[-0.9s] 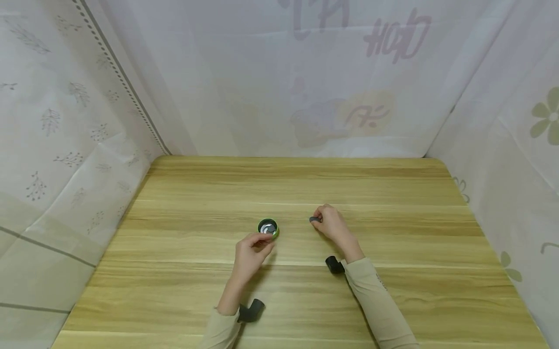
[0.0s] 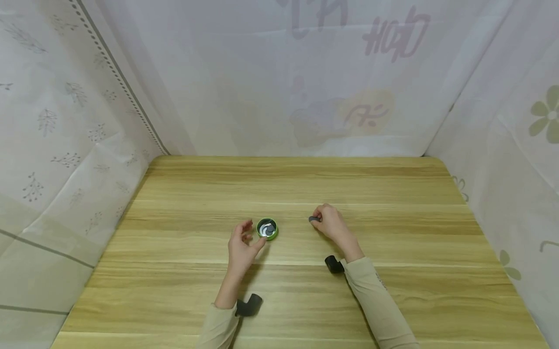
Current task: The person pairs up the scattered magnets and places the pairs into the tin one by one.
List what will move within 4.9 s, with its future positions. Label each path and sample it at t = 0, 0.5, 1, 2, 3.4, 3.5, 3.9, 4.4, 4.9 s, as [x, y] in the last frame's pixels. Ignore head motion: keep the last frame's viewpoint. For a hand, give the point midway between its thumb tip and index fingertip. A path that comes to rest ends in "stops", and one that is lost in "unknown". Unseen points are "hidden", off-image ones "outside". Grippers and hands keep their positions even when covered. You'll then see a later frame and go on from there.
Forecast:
pair of dark gray magnets: [314, 219] [313, 219] [313, 219] [313, 219] [309, 218] [308, 218] [306, 218] [303, 219] [299, 219]

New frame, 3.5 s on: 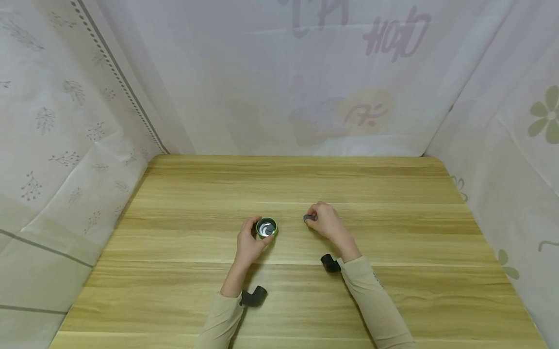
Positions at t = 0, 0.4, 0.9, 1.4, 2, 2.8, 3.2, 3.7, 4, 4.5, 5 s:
pair of dark gray magnets: [308, 217] [306, 217] [303, 218] [299, 218] [295, 218] [287, 217] [283, 219] [278, 220] [275, 220] [271, 224] [270, 225]
right hand: [300, 221] [298, 221] [295, 221] [291, 222] [288, 221] [279, 221] [274, 222] [268, 223] [265, 223] [262, 226] [260, 228]

